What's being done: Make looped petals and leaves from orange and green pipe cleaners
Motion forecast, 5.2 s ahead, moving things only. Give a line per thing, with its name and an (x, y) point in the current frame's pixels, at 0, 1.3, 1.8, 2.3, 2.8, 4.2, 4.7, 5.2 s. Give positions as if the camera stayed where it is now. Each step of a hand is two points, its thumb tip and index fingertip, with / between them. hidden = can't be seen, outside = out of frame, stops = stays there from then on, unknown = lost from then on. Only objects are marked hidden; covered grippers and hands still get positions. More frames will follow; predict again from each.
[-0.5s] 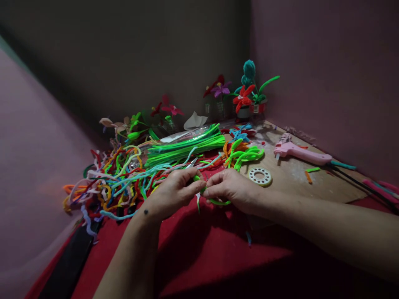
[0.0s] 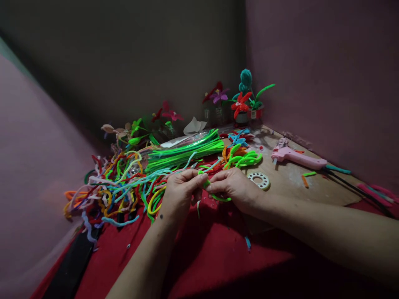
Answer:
green looped pipe cleaner: (209, 188) (213, 176) (211, 177) (211, 174) (213, 172) stops
left hand: (208, 175)/(205, 185) (213, 170)/(211, 175) (211, 168)/(208, 176) (211, 169)/(208, 172) (213, 170)/(212, 176) (210, 172)/(209, 178) (210, 178)/(213, 182) (209, 169)/(209, 172)
right hand: (208, 191)/(214, 194) (212, 180)/(216, 183) (212, 178)/(215, 182) (210, 171)/(213, 175) (211, 169)/(215, 167) (210, 171)/(214, 173) (212, 174)/(214, 176) (210, 169)/(213, 173)

